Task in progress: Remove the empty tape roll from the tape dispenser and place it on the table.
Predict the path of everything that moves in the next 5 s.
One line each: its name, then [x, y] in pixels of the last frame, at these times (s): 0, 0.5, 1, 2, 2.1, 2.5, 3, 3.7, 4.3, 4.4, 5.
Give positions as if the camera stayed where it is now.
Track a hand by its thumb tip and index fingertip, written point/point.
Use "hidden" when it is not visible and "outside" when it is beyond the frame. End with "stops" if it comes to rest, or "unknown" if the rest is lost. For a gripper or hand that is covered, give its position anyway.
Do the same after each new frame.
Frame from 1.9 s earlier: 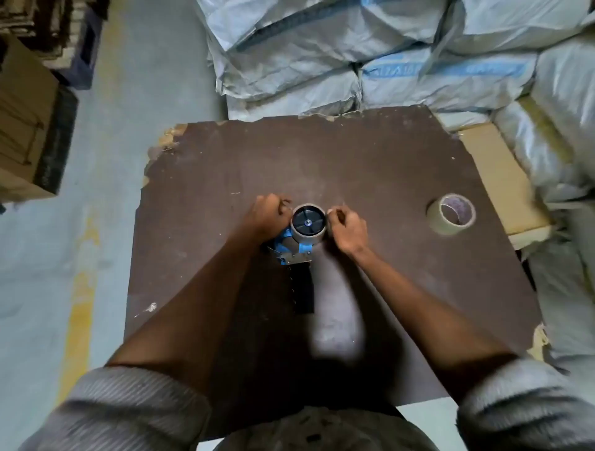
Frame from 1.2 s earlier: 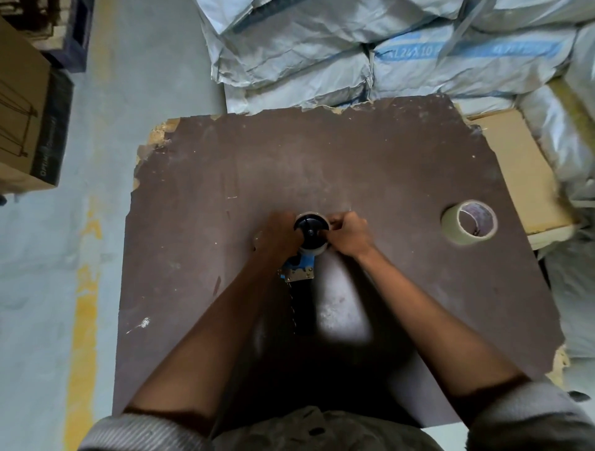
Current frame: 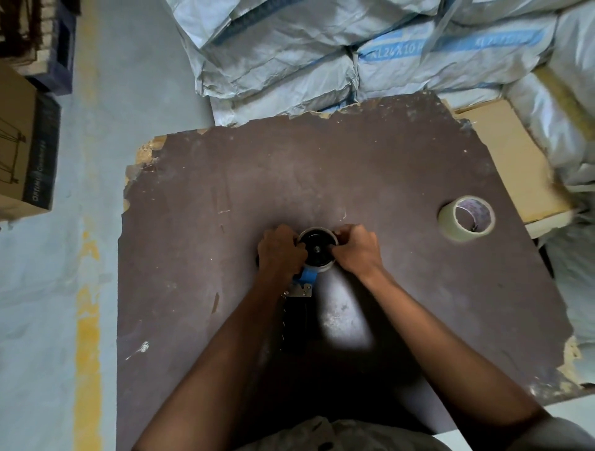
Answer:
empty cardboard tape roll: [317, 248] [316, 249] [317, 249] [326, 239] [323, 238] [323, 236] [323, 237] [321, 235] stops
blue and black tape dispenser: [303, 280] [304, 281] [305, 281] [318, 272] [317, 272] [315, 271] [312, 272] [312, 272] [307, 270] stops
left hand: [307, 245]/[300, 252] [304, 252]/[301, 258] [308, 252]/[299, 257] [319, 241]/[314, 251] [316, 241]/[312, 252] [317, 238]/[307, 246] [315, 239]/[306, 243] [314, 242]/[304, 244] [317, 265]/[298, 226] [322, 271]/[292, 224] [328, 285]/[292, 218]
right hand: [334, 249]/[333, 248] [332, 250]/[330, 251] [335, 249]/[341, 256] [342, 237]/[336, 234] [339, 236]/[335, 234] [341, 234]/[337, 232] [340, 240]/[336, 241] [340, 235]/[338, 235] [310, 262]/[324, 212] [311, 261]/[322, 217] [308, 258]/[322, 218]

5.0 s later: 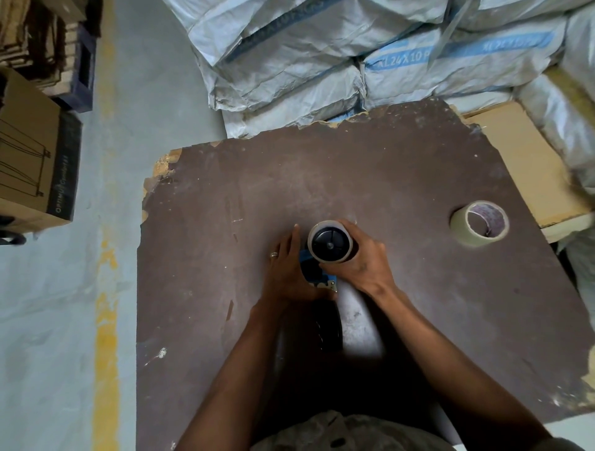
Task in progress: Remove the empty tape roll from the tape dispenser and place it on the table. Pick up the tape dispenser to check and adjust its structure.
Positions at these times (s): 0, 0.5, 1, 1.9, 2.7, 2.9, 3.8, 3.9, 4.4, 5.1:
empty cardboard tape roll: [330, 242] [332, 241] [347, 219] [477, 318] [565, 369] [558, 366] stops
blue and black tape dispenser: [318, 280] [319, 279] [323, 272] [318, 272] [318, 272] [318, 272] [319, 271] [319, 271] [316, 268] [335, 234]
left hand: [340, 292]/[304, 226] [341, 292]/[296, 225] [342, 293]/[296, 225] [406, 349]/[392, 305] [478, 369]/[463, 332] [470, 360]/[456, 326] [346, 328]/[339, 304] [332, 324]/[325, 302] [293, 306]/[284, 295] [280, 276]/[293, 276]
right hand: [320, 266]/[333, 226] [322, 265]/[335, 226] [335, 240]/[348, 205] [454, 336]/[485, 302] [535, 378]/[587, 354] [556, 368]/outside [354, 313]/[366, 314] [334, 310]/[351, 322] [307, 311]/[307, 304] [343, 310]/[334, 321]

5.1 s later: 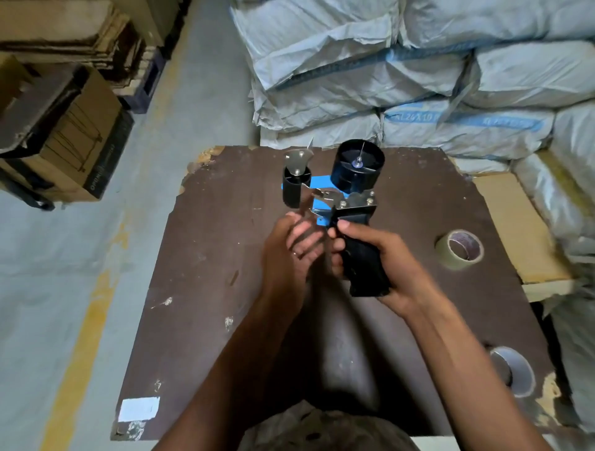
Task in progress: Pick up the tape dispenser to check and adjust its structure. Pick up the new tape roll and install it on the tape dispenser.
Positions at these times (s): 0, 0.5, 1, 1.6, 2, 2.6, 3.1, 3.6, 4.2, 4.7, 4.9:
blue and black tape dispenser: [338, 205] [377, 204] [377, 216] [378, 214] [377, 212] [372, 213] [358, 230] [335, 271] [339, 279] [335, 269] [335, 269]
left hand: [294, 218]/[303, 219] [336, 193]/[339, 198] [343, 196]/[355, 217] [347, 202]/[346, 226] [349, 199]/[347, 221] [314, 214]/[345, 237] [268, 243]/[295, 244] [269, 263]/[289, 268] [300, 267]/[317, 279] [413, 269]/[422, 278] [425, 268]/[429, 278]
right hand: [336, 227]/[328, 237] [375, 246]/[357, 255] [372, 260]/[363, 270] [372, 251]/[360, 260] [372, 243]/[360, 252] [361, 240]/[352, 246] [341, 259]/[344, 262] [329, 300]/[329, 301] [328, 304]/[333, 313] [449, 267]/[452, 264] [455, 266]/[461, 252]

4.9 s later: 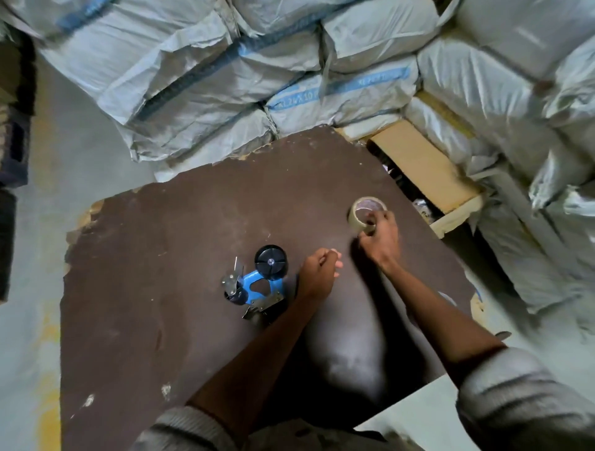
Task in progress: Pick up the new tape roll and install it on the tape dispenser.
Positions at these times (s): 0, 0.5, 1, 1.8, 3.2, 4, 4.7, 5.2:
full roll of clear tape: [367, 215] [361, 223] [302, 262] [258, 324] [269, 361] [264, 351] [260, 342] [267, 322]
left hand: [336, 253]/[341, 261] [336, 246]/[339, 251] [288, 253]/[292, 269] [243, 330]/[246, 327] [284, 377]/[267, 346] [280, 365]/[256, 334] [241, 337]/[242, 322] [245, 329]/[239, 298]
right hand: [365, 237]/[366, 221] [358, 238]/[359, 232] [315, 281]/[306, 280] [273, 348]/[261, 322] [254, 321]/[295, 360] [251, 317]/[263, 345] [264, 353]/[272, 347] [269, 330]/[268, 325]

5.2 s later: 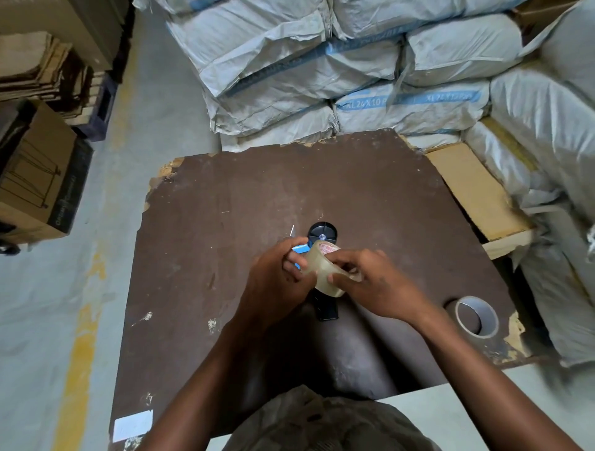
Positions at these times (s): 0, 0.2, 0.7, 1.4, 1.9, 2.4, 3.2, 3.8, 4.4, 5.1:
full roll of clear tape: [332, 269] [333, 266] [335, 265] [336, 259] [333, 234] [328, 217] [325, 220] [324, 226] stops
left hand: [311, 271]/[311, 245] [315, 262]/[314, 251] [310, 268]/[304, 268] [323, 263]/[317, 250] [310, 235]/[310, 236] [304, 219]/[308, 214] [302, 232]/[300, 234] [302, 240]/[303, 240] [322, 242]/[317, 207] [316, 247]/[311, 220]
right hand: [332, 276]/[330, 274] [333, 276]/[329, 274] [334, 276]/[324, 272] [338, 267]/[324, 254] [331, 250]/[332, 236] [324, 231]/[330, 220] [321, 239]/[329, 226] [317, 244]/[332, 200] [327, 245]/[333, 206] [324, 242]/[326, 218]

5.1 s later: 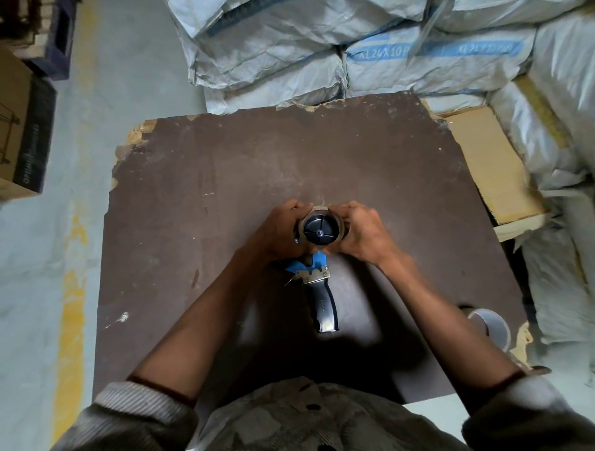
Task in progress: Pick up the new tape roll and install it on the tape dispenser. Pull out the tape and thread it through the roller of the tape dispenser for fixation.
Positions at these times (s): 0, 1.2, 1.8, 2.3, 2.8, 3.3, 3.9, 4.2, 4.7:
left hand: [316, 252]/[311, 214] [317, 255]/[312, 213] [307, 256]/[300, 244] [303, 251]/[298, 246] [302, 250]/[298, 244] [302, 247]/[300, 249] [299, 247]/[296, 252] [293, 250]/[294, 256] [294, 263]/[291, 268]
right hand: [325, 244]/[329, 214] [326, 256]/[331, 219] [324, 263]/[341, 255] [303, 299]/[324, 282] [302, 302]/[326, 286] [307, 292]/[327, 278] [307, 289]/[327, 274] [305, 288]/[326, 273] [312, 291]/[329, 272]

